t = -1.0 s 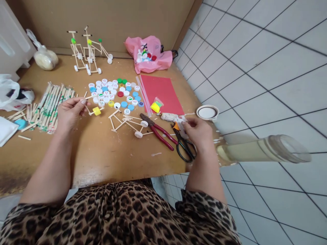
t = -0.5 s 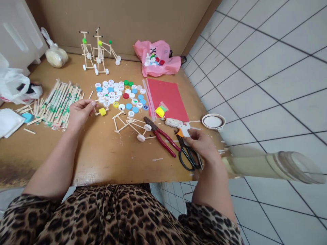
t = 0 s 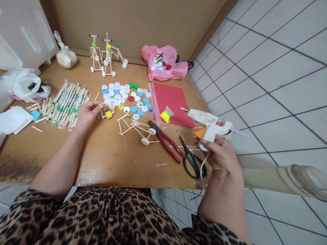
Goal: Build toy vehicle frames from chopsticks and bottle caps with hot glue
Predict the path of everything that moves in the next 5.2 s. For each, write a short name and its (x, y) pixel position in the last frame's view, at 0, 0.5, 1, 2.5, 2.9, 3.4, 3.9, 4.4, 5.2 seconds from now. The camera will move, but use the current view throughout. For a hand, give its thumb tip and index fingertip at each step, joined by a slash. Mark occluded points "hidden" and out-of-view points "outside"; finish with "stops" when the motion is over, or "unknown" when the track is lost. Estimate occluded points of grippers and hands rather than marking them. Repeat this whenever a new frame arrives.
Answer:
white hot glue gun: (211, 125) (154, 106) (136, 108) stops
short wooden chopstick piece: (101, 104) (102, 104) (105, 105) (107, 107) stops
right hand: (193, 138)/(199, 135) (147, 123)/(143, 112) (130, 117)/(127, 113) (130, 117)/(127, 120) (131, 118)/(130, 121) (134, 118)/(131, 118) (132, 118)/(128, 116) (133, 118)/(131, 119) (132, 118)/(129, 116)

